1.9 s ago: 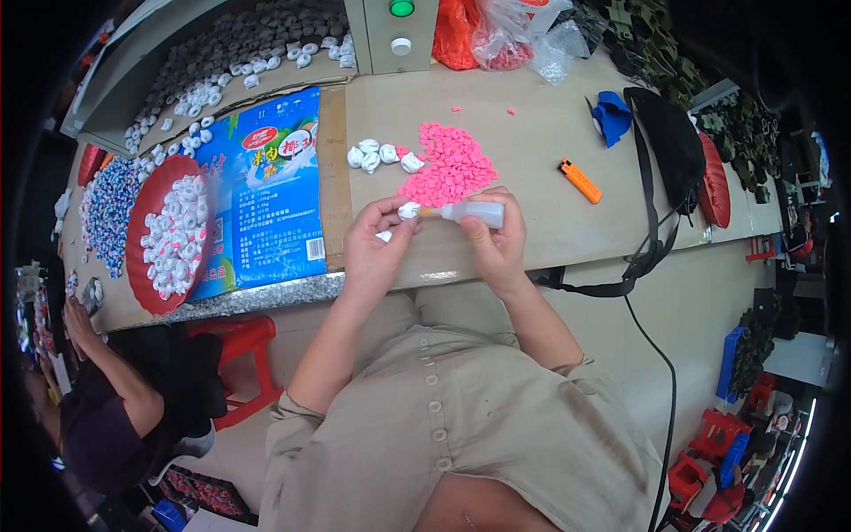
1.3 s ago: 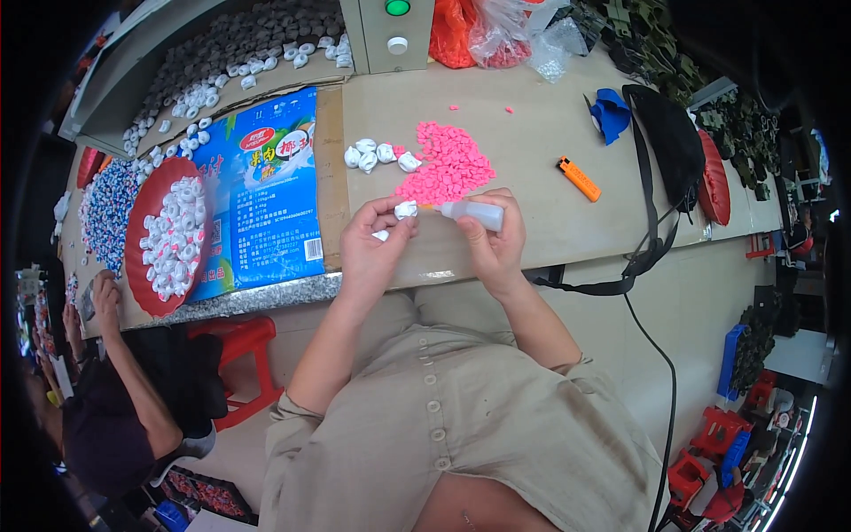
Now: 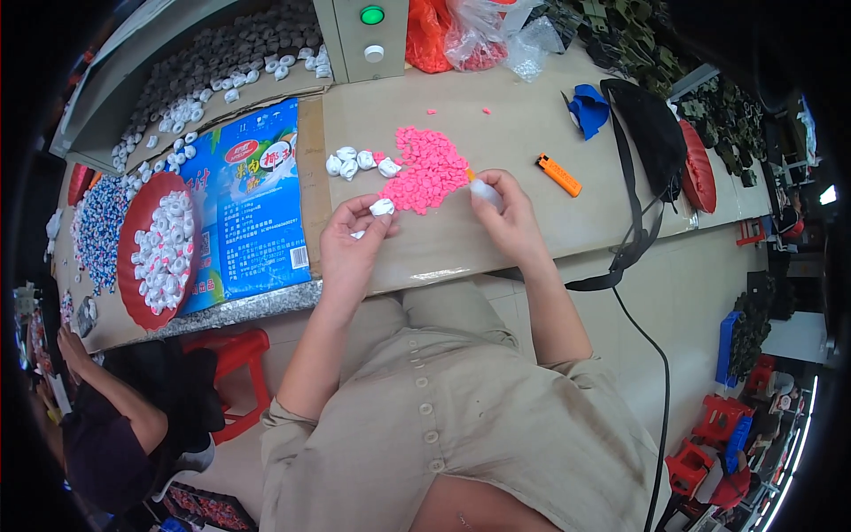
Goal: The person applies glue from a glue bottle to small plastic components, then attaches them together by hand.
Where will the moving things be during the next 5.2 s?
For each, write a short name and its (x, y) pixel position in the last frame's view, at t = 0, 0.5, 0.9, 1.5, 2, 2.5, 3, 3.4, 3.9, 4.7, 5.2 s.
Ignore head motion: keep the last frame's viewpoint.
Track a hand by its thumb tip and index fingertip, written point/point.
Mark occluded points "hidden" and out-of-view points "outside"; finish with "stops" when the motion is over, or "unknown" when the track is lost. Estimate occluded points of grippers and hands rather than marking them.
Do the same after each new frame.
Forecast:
glue bottle with orange nozzle: (485, 193) (455, 205) (461, 203) (442, 206) (441, 209) (442, 217) (437, 216) (452, 223) (450, 203) (461, 194) (467, 192)
small white plastic component: (382, 207) (391, 214) (398, 217) (401, 223) (400, 225) (395, 219) (392, 214) (411, 222) (410, 205) (420, 203) (422, 196)
small white plastic component: (358, 234) (367, 241) (370, 242) (372, 246) (371, 247) (367, 246) (368, 240) (394, 239) hidden hidden hidden
tiny pink plastic piece: hidden hidden (423, 212) (409, 225) (407, 226) (402, 221) (400, 218) hidden hidden hidden hidden
left hand: (392, 218)/(384, 200) (397, 225)/(389, 205) (402, 228)/(398, 206) (403, 234)/(405, 212) (405, 238)/(406, 217) (401, 234)/(398, 213) (399, 227)/(399, 206) (415, 228)/(418, 214) (418, 211)/(420, 196) (432, 208)/(431, 193) (431, 204)/(429, 187)
right hand: (473, 202)/(475, 183) (444, 213)/(446, 205) (433, 216)/(438, 209) (412, 225)/(417, 217) (411, 227)/(415, 221) (413, 226)/(414, 219) (411, 221)/(409, 213) (426, 227)/(426, 223) (428, 207)/(427, 204) (440, 200)/(440, 195) (444, 196)/(443, 189)

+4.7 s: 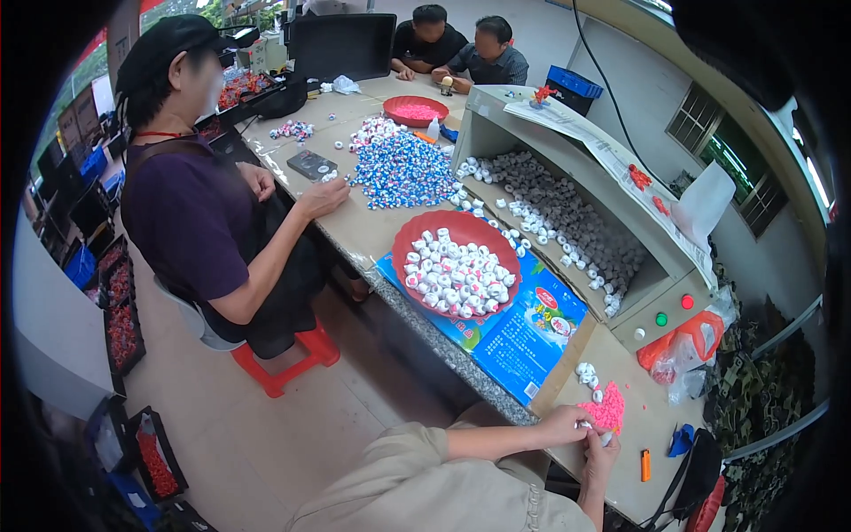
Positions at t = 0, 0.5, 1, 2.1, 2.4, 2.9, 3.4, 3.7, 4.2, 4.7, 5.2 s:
small white plastic component: (584, 424) (587, 422) (586, 427) (587, 414) (544, 377) (546, 388) (548, 398) (558, 405) (557, 414) stops
small white plastic component: (581, 370) (581, 370) (581, 370) (581, 370) (581, 370) (578, 368) (574, 390) (583, 406) (579, 416) stops
left hand: (588, 432)/(592, 424) (591, 430)/(595, 421) (591, 433)/(593, 425) (588, 415)/(596, 413) (552, 359)/(555, 372) (570, 374)/(576, 361) (569, 391)/(570, 387) (575, 414)/(579, 401) (572, 425)/(578, 411) stops
right hand: (593, 432)/(594, 429) (596, 432)/(597, 428) (594, 435)/(597, 432) (600, 439)/(604, 434) (604, 440)/(608, 430) (611, 445)/(609, 434) (627, 436)/(622, 428) (621, 435)/(617, 430) (610, 442)/(611, 436) (600, 445)/(607, 441) (599, 444)/(606, 442)

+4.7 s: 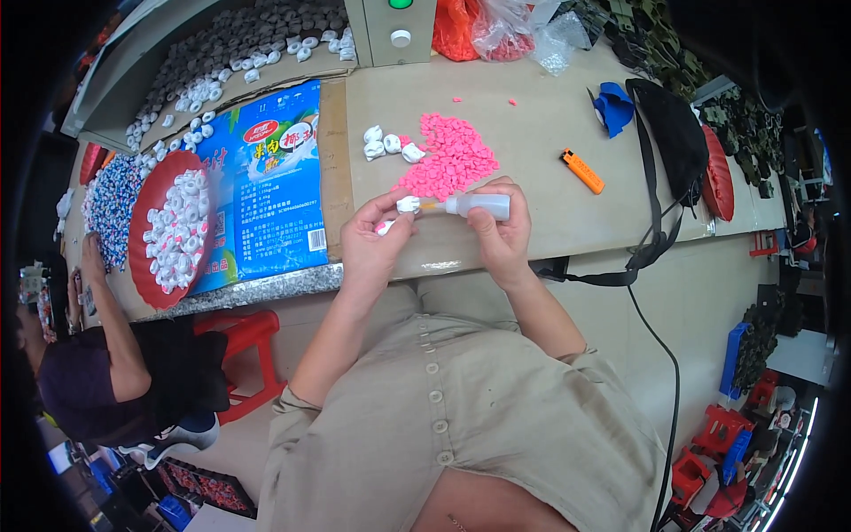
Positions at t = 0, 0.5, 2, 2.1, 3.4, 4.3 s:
glue bottle with orange nozzle: (477, 206) (476, 206) (472, 212) (472, 212) (476, 208) (495, 197)
right hand: (471, 212)/(480, 197) (468, 212)/(480, 198) (459, 219)/(480, 202) (459, 220)/(480, 202) (466, 212)/(482, 199) (488, 201)/(483, 190)

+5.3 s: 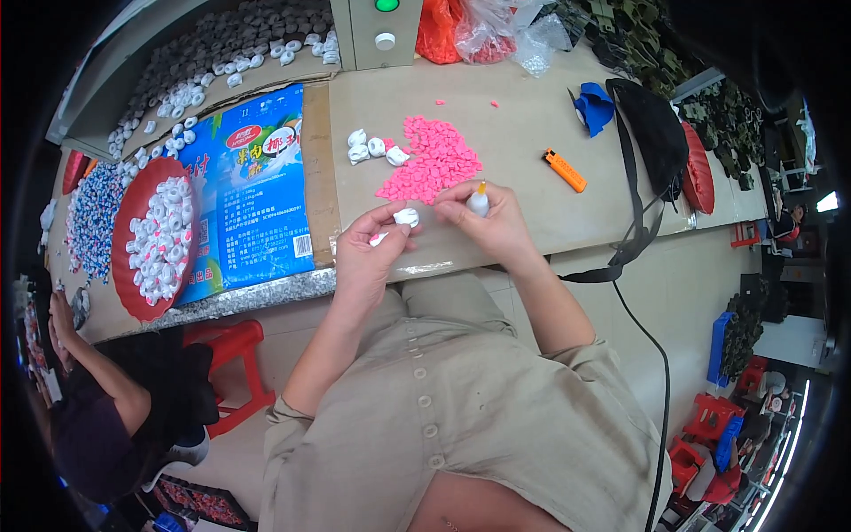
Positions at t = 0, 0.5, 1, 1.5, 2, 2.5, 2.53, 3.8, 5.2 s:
glue bottle with orange nozzle: (479, 201) (459, 214) (452, 216) (451, 219) (470, 209) (458, 206) (457, 206) (472, 194) (464, 210)
small white plastic component: (378, 239) (387, 247) (378, 248) (382, 242) (248, 225) hidden hidden hidden hidden
small white plastic component: (407, 217) (414, 226) (408, 230) (408, 225) (252, 196) hidden hidden hidden hidden
small white plastic component: (358, 153) (358, 153) (358, 153) (358, 153) (358, 153) (358, 153) (358, 153) hidden (395, 212)
small white plastic component: (356, 138) (356, 138) (356, 138) (356, 138) (356, 138) (356, 138) (356, 138) (343, 172) (341, 174)
small white plastic component: (376, 146) (376, 146) (376, 146) (376, 146) (376, 146) (376, 146) (376, 146) (360, 172) (359, 173)
tiny pink plastic piece: (433, 205) (422, 231) (416, 230) (416, 229) (258, 193) hidden hidden hidden hidden
left hand: (407, 230)/(406, 206) (414, 241)/(414, 211) (408, 241)/(413, 216) (411, 235)/(415, 215) (262, 204)/(252, 190) (271, 171)/(261, 152) (297, 169)/(291, 145) (345, 207)/(353, 179) (403, 224)/(396, 204)
right hand: (443, 213)/(443, 208) (429, 232)/(429, 221) (424, 230)/(424, 226) (425, 229)/(421, 225) (446, 225)/(447, 208) (464, 201)/(451, 189) (466, 200)/(452, 189) (481, 193)/(478, 181) (455, 216)/(468, 201)

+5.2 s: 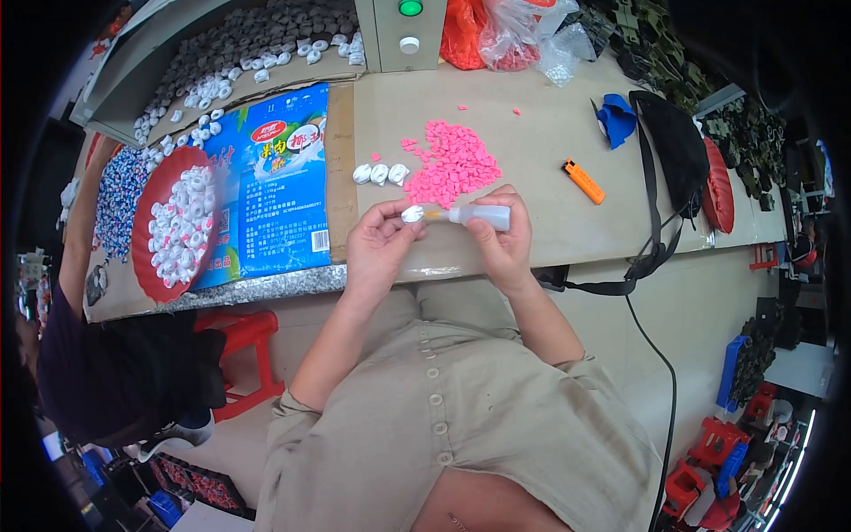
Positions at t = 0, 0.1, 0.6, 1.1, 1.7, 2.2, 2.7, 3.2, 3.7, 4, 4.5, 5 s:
glue bottle with orange nozzle: (480, 215) (480, 216) (478, 216) (477, 216) (476, 220) (477, 219) (476, 219) (517, 186) (519, 188) (489, 191) (489, 205) (476, 203)
small white plastic component: (412, 214) (412, 213) (415, 214) (414, 214) (413, 214) (411, 214) (411, 213) (414, 213) (428, 209) (430, 211) stops
left hand: (420, 226)/(414, 206) (420, 226)/(414, 205) (421, 228)/(415, 208) (421, 227)/(415, 207) (419, 226)/(413, 207) (418, 226)/(411, 205) (418, 227)/(412, 207) (417, 227)/(415, 206) (431, 223)/(428, 203) (431, 224)/(428, 202) (435, 226)/(435, 202) (436, 230)/(439, 206)
right hand: (470, 221)/(484, 206) (470, 223)/(483, 208) (468, 222)/(481, 210) (468, 223)/(481, 207) (461, 228)/(481, 209) (464, 226)/(482, 211) (464, 224)/(481, 209) (517, 191)/(529, 170) (503, 197)/(505, 178) (481, 195)/(483, 185) (460, 216)/(463, 209) (444, 221)/(449, 214)

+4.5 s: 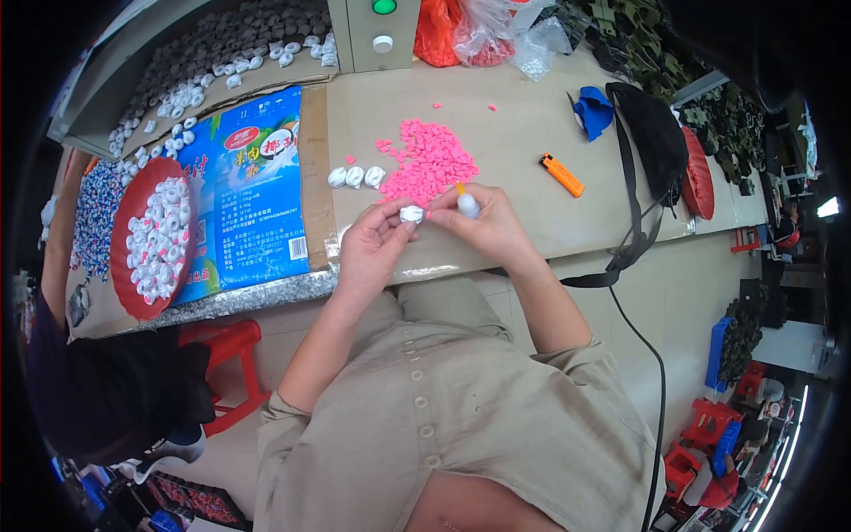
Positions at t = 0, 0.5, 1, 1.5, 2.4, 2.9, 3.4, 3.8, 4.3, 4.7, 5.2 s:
small white plastic component: (411, 214) (410, 218) (406, 215) (347, 221) (375, 239) stops
small white plastic component: (336, 177) (336, 177) (336, 177) (336, 177) (398, 216) stops
tiny pink plastic piece: (427, 214) (417, 221) (414, 217) (347, 228) hidden hidden hidden hidden hidden hidden hidden
left hand: (413, 227)/(412, 202) (414, 231)/(416, 207) (412, 224)/(413, 206) (341, 207)/(348, 193) (404, 228)/(401, 203) (405, 229)/(399, 208) stops
right hand: (438, 215)/(441, 208) (422, 221)/(427, 214) (420, 220)/(421, 215) (443, 210)/(440, 197) (472, 203)/(470, 189) (456, 221)/(469, 206) stops

